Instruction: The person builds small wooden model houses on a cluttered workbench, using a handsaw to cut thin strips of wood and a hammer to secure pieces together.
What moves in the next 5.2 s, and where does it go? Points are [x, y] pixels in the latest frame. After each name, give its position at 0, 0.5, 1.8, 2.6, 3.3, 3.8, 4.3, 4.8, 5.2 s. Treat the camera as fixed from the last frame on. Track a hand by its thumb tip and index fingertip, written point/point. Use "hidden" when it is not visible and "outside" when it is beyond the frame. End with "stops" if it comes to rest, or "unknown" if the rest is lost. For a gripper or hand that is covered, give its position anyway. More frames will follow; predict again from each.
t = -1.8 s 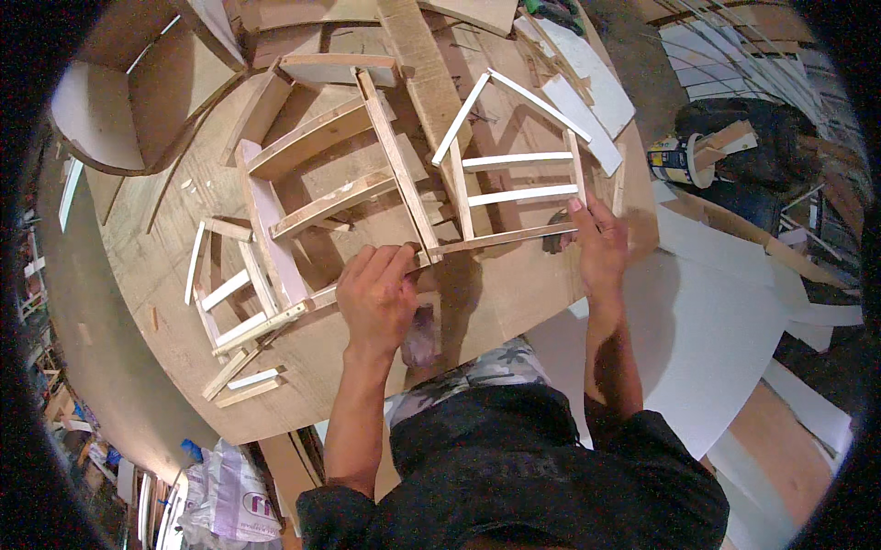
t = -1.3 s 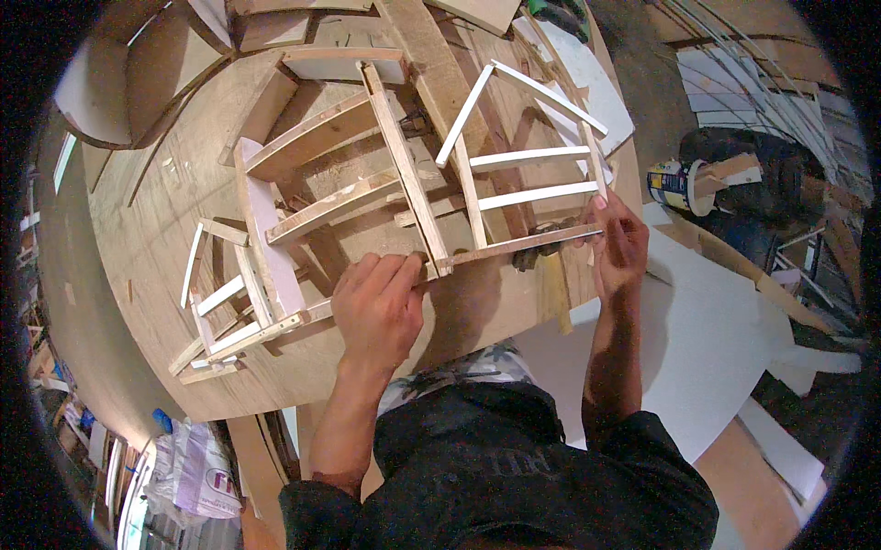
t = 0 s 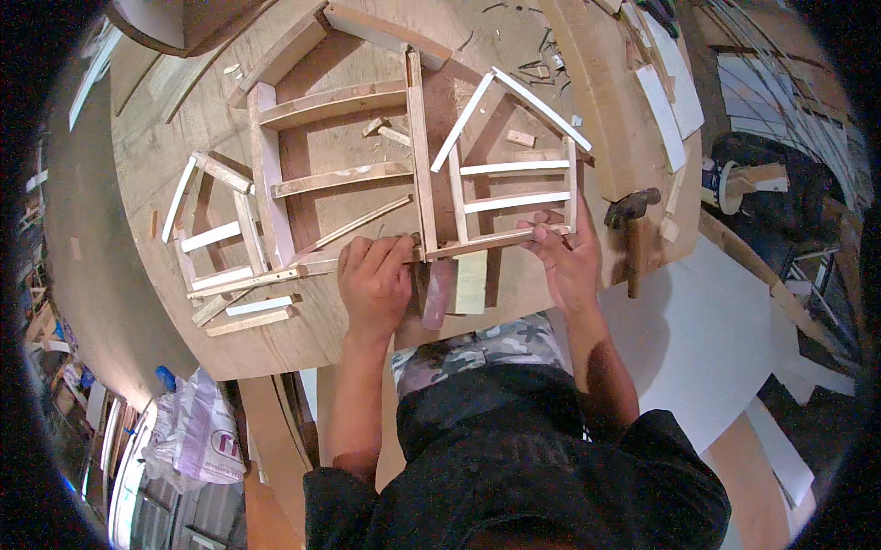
small house frame with white edges: [513, 176] [550, 191] [529, 197] stops
left hand: [400, 259]/[410, 238] [417, 266]/[419, 246] [422, 281]/[420, 271] stops
right hand: [542, 224]/[560, 186] [569, 253]/[587, 224] [541, 263]/[574, 226] [544, 265]/[582, 232] stops

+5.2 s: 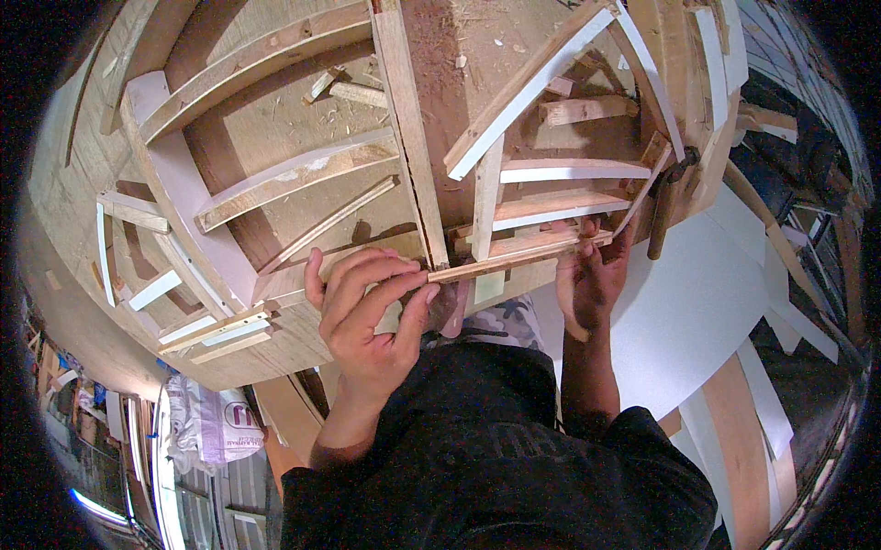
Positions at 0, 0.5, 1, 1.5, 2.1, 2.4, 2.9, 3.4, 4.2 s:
large wooden house frame with attached small house: [289, 165] [289, 165] [289, 165] [289, 165] [289, 165] [289, 165] [289, 165] [274, 155] [286, 130]
small house frame with white edges: [567, 164] [565, 166] [564, 163] [558, 161] [544, 150] [544, 149] [542, 147] [556, 154] [555, 158]
claw hammer with wooden handle: [665, 190] [665, 190] [665, 190] [665, 190] [665, 190] [665, 190] [665, 190] [665, 190] [600, 285]
left hand: [427, 288]/[422, 279] [425, 289]/[419, 281] [427, 289]/[418, 280] [426, 280]/[409, 260] [435, 275]/[411, 242] [432, 271]/[409, 245] [429, 262]/[405, 243] [423, 239]/[403, 222] [385, 223]/[393, 202]
right hand: [573, 244]/[616, 197] [580, 244]/[615, 201] [571, 248]/[619, 198] [567, 242]/[609, 195] [560, 227]/[592, 179] [555, 225]/[588, 172] [546, 220]/[580, 166] [595, 204]/[622, 174] [560, 300]/[558, 284]

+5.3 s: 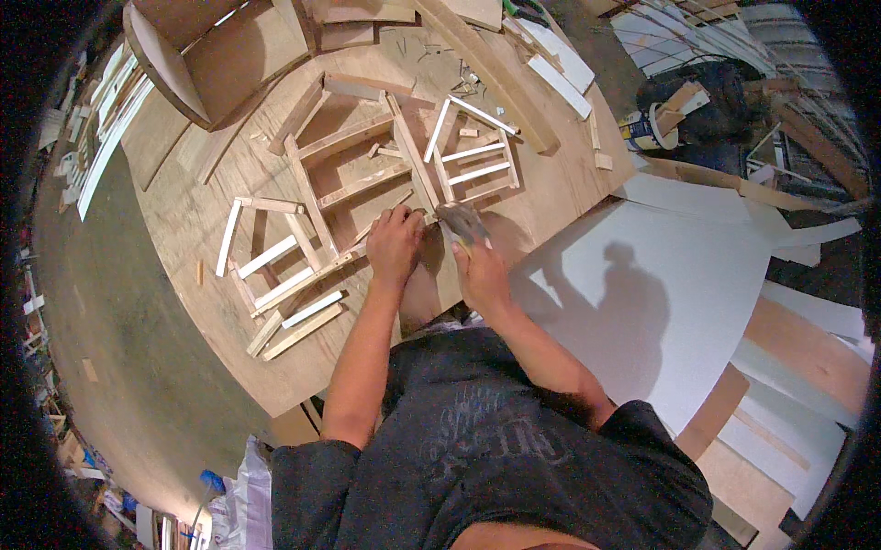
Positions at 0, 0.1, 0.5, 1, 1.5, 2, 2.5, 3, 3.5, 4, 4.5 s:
large wooden house frame with attached small house: [359, 179] [355, 182] [357, 181] [356, 180] [352, 182] [352, 181] [341, 186] [345, 190] [348, 186] [353, 189] [361, 189]
claw hammer with wooden handle: [464, 228] [458, 222] [463, 228] [465, 222] [534, 208] [540, 189] [555, 191] stops
left hand: [415, 231]/[416, 220] [414, 230]/[415, 217] [415, 230]/[415, 218] [413, 231]/[413, 217] [410, 239]/[404, 219] [410, 264]/[396, 247] [393, 244]/[391, 227] [399, 245]/[399, 232] [404, 245]/[397, 237] [316, 206]/[280, 188] [317, 200]/[297, 187]
right hand: [452, 247]/[464, 243] [453, 242]/[464, 242] [449, 247]/[460, 234] [457, 247]/[466, 230] [533, 224]/[538, 208] [544, 207]/[550, 186] [518, 189]/[527, 169] [494, 182]/[492, 168] [507, 177]/[515, 162] [390, 164]/[394, 126] [407, 161]/[394, 122]

